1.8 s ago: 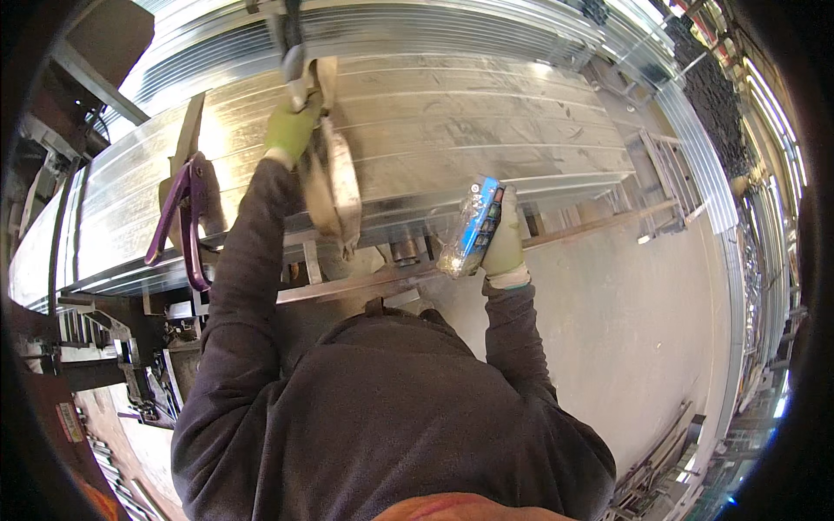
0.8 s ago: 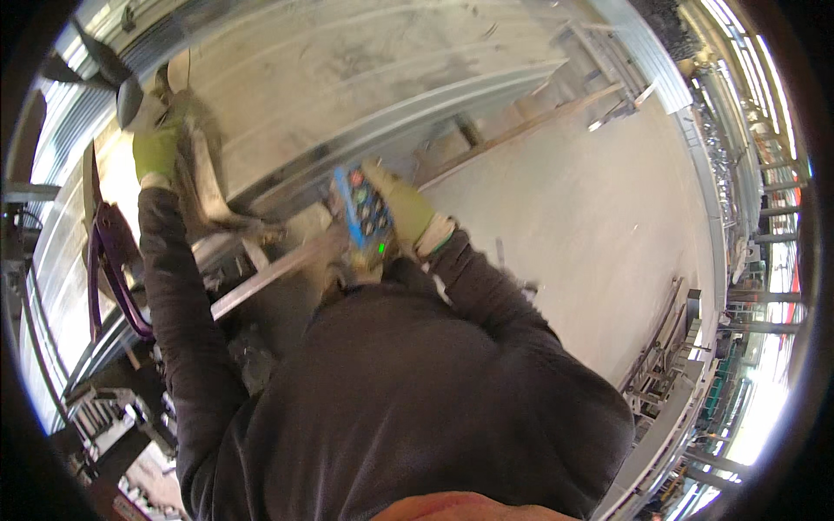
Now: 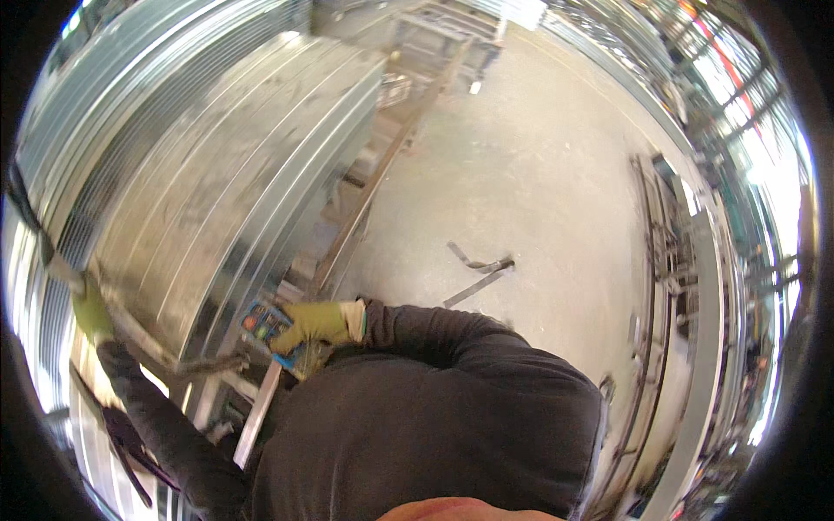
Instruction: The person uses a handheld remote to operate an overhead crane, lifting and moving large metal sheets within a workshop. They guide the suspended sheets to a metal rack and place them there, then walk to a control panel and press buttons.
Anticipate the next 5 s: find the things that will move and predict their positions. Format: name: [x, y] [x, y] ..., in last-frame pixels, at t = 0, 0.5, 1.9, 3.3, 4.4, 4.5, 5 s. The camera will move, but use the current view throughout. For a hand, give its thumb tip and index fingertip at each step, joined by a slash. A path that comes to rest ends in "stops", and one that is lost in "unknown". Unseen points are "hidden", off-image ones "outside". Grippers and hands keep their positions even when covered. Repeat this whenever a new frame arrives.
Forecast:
blue crane remote control: [278, 335] [284, 331] [306, 326] [310, 316] [355, 313] [355, 312] [323, 298]
bundle of square steel tubes: [182, 300] [182, 300] [182, 300] [182, 300] [180, 302] [180, 302] [159, 299]
beige lifting sling: [146, 352] [141, 319] [151, 323] [153, 304] [177, 326] [178, 327] [114, 368]
left hand: [89, 268]/[89, 275] [87, 258]/[84, 257] [85, 256]/[85, 256] [61, 234]/[64, 237] unknown
right hand: [275, 344]/[261, 331] [280, 352]/[273, 328] [287, 285]/[278, 299] [305, 273]/[286, 288] [364, 286]/[349, 286] [365, 285]/[349, 287] [321, 283]/[317, 282]

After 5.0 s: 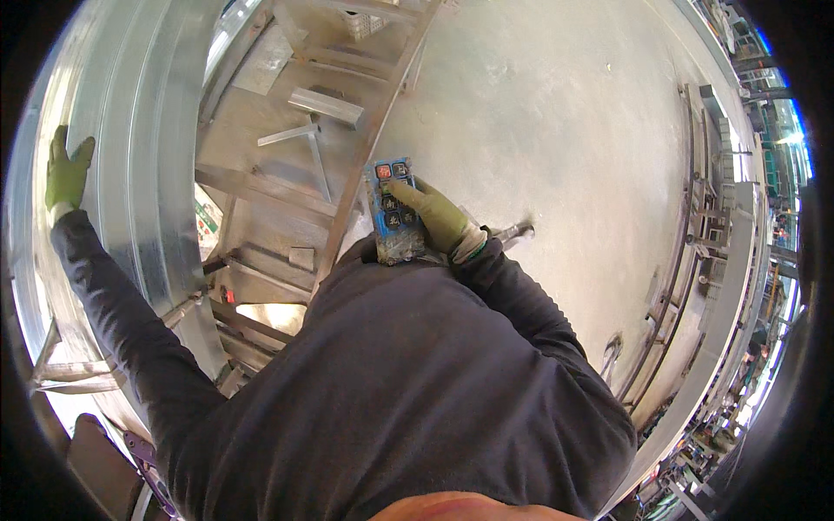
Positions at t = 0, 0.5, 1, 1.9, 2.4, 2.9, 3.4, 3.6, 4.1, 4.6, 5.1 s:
blue crane remote control: [395, 210] [370, 168] [387, 138] [492, 79] [522, 33] [525, 1] outside outside outside outside outside
bundle of square steel tubes: [137, 260] [114, 219] [113, 240] [125, 218] [146, 61] outside outside outside outside outside outside
beige lifting sling: [91, 378] [83, 381] [83, 396] [85, 382] hidden hidden hidden hidden hidden hidden hidden
left hand: [85, 140]/[64, 127] [87, 159]/[62, 141] [86, 176]/[57, 173] [115, 90]/[83, 116] outside outside outside outside outside outside outside
right hand: [392, 183]/[381, 185] [365, 152]/[355, 152] [385, 120]/[372, 122] [492, 62]/[473, 67] [527, 23]/[514, 26] outside outside outside outside outside outside

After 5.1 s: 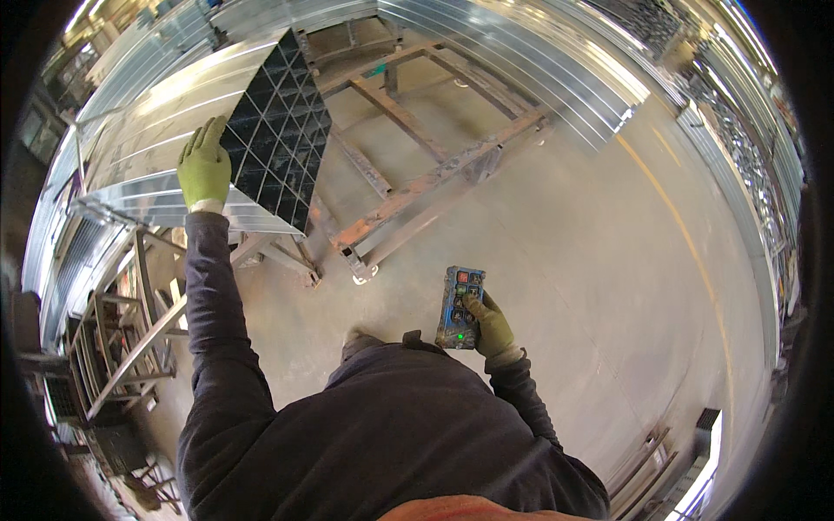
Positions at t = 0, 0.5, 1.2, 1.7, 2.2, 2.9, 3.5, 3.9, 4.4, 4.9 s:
blue crane remote control: [460, 307] [456, 256] [449, 221] [443, 235] [439, 271] [456, 270] [474, 267] [475, 226] [467, 178] [471, 159]
bundle of square steel tubes: [176, 150] [203, 106] [225, 99] [244, 86] [247, 75] [257, 87] [280, 85] [276, 90] [279, 96] [272, 93]
beige lifting sling: [81, 156] [131, 47] [175, 11] outside outside hidden hidden hidden hidden hidden
left hand: [215, 142]/[221, 114] [184, 168]/[185, 132] [166, 175]/[165, 144] [174, 167]/[175, 138] [185, 152]/[191, 115] [196, 147]/[197, 118] [188, 155]/[193, 128] [173, 163]/[185, 127] [158, 184]/[172, 137] [169, 191]/[181, 144]
right hand: [469, 295]/[460, 286] [463, 241]/[452, 236] [454, 203]/[441, 208] [450, 220]/[438, 218] [454, 254]/[443, 251] [472, 255]/[461, 250] [483, 255]/[473, 248] [486, 211]/[472, 206] [475, 163]/[463, 162] [474, 150]/[464, 147]

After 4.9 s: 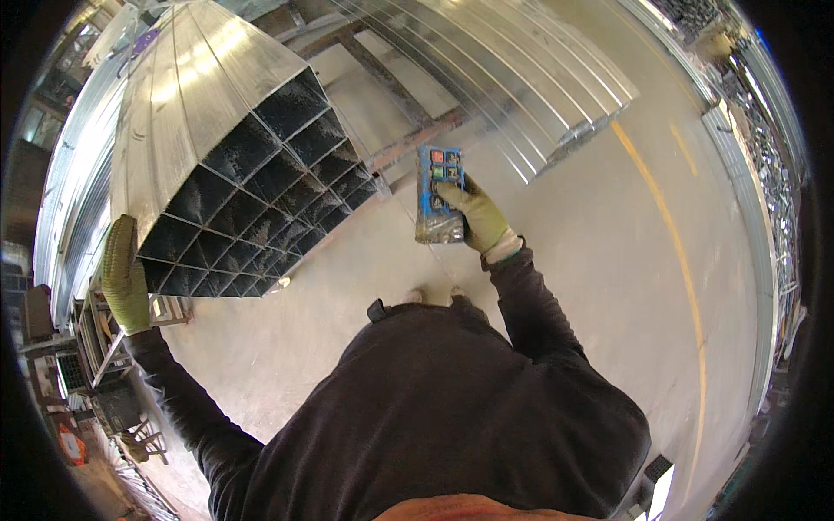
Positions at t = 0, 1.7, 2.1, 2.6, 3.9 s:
blue crane remote control: [440, 194] [442, 246] [460, 265] [470, 271] [456, 180]
bundle of square steel tubes: [208, 130] [186, 115] [225, 103] [229, 107] [239, 125]
beige lifting sling: hidden [95, 45] outside [128, 1] hidden
left hand: [131, 263]/[127, 221] [172, 205]/[167, 188] [168, 203]/[164, 179] [171, 215]/[166, 190] [164, 246]/[162, 215]
right hand: [443, 186]/[435, 174] [442, 242]/[434, 227] [464, 254]/[456, 238] [480, 257]/[470, 242] [476, 146]/[449, 144]

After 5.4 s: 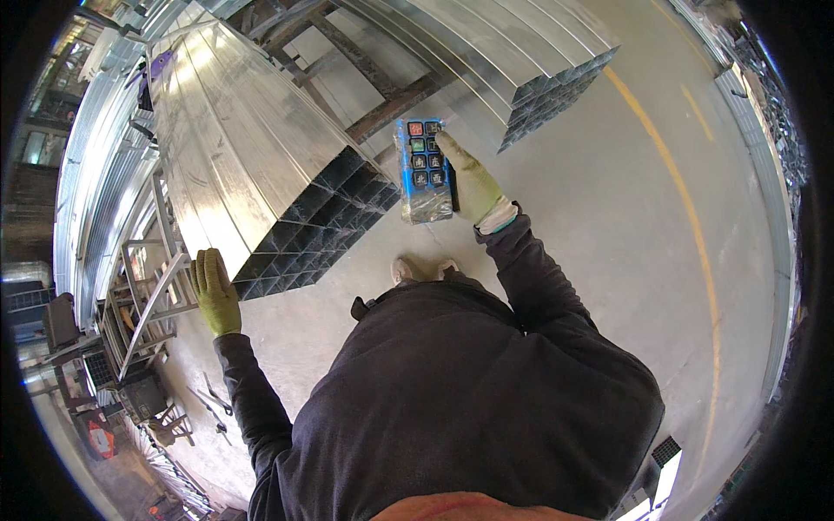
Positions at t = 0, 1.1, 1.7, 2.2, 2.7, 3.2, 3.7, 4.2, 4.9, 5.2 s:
blue crane remote control: [425, 169] [509, 29] [494, 43] [495, 47] [495, 48] [494, 50] [493, 49] [493, 50] [495, 59] [484, 83]
bundle of square steel tubes: [248, 150] [257, 138] [264, 131] [278, 119] [280, 123] [282, 124] [281, 115] [282, 121] [279, 118] [267, 120]
beige lifting sling: hidden [205, 11] [226, 3] outside [231, 6] [231, 6] [233, 2] [239, 2] [231, 1] outside
left hand: [219, 268]/[213, 250] [217, 272]/[208, 249] [223, 274]/[210, 248] [258, 271]/[251, 254] [279, 281]/[267, 256] [279, 277]/[268, 255] [277, 270]/[267, 254] [275, 272]/[264, 256] [267, 269]/[255, 253] [241, 276]/[224, 261]
right hand: [431, 154]/[416, 141] [516, 12]/[501, 12] [500, 13]/[483, 21] [500, 18]/[484, 25] [501, 15]/[484, 24] [502, 21]/[487, 28] [500, 21]/[483, 32] [501, 23]/[483, 33] [506, 21]/[486, 32] [493, 38]/[472, 55]

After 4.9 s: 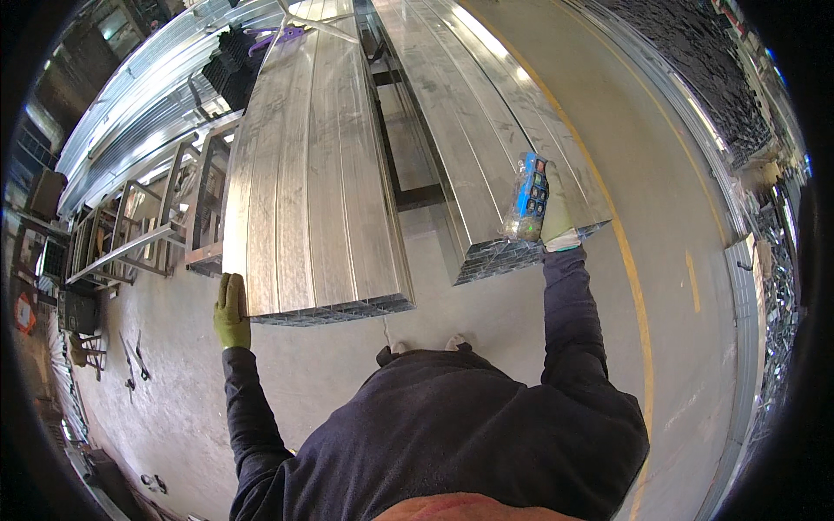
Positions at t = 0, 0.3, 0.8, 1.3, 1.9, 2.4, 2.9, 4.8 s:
blue crane remote control: [526, 197] [505, 219] [490, 242] [487, 256] [461, 344] [446, 378] [429, 378] [354, 370]
bundle of square steel tubes: [310, 163] [298, 160] [290, 162] [277, 173] [227, 232] [207, 258] [163, 289] hidden
beige lifting sling: [319, 26] [310, 19] [297, 11] hidden hidden hidden hidden hidden
left hand: [239, 294]/[235, 275] [213, 288]/[205, 267] [197, 298]/[175, 264] [201, 304]/[191, 283] [196, 293]/[192, 263] [161, 256]/[153, 232] [143, 281]/[113, 251] unknown
right hand: [552, 163]/[530, 166] [532, 178]/[506, 186] [503, 196]/[477, 213] [503, 207]/[479, 223] [491, 311]/[464, 306] [478, 353]/[450, 351] [451, 347]/[426, 343] [347, 380]/[354, 348]

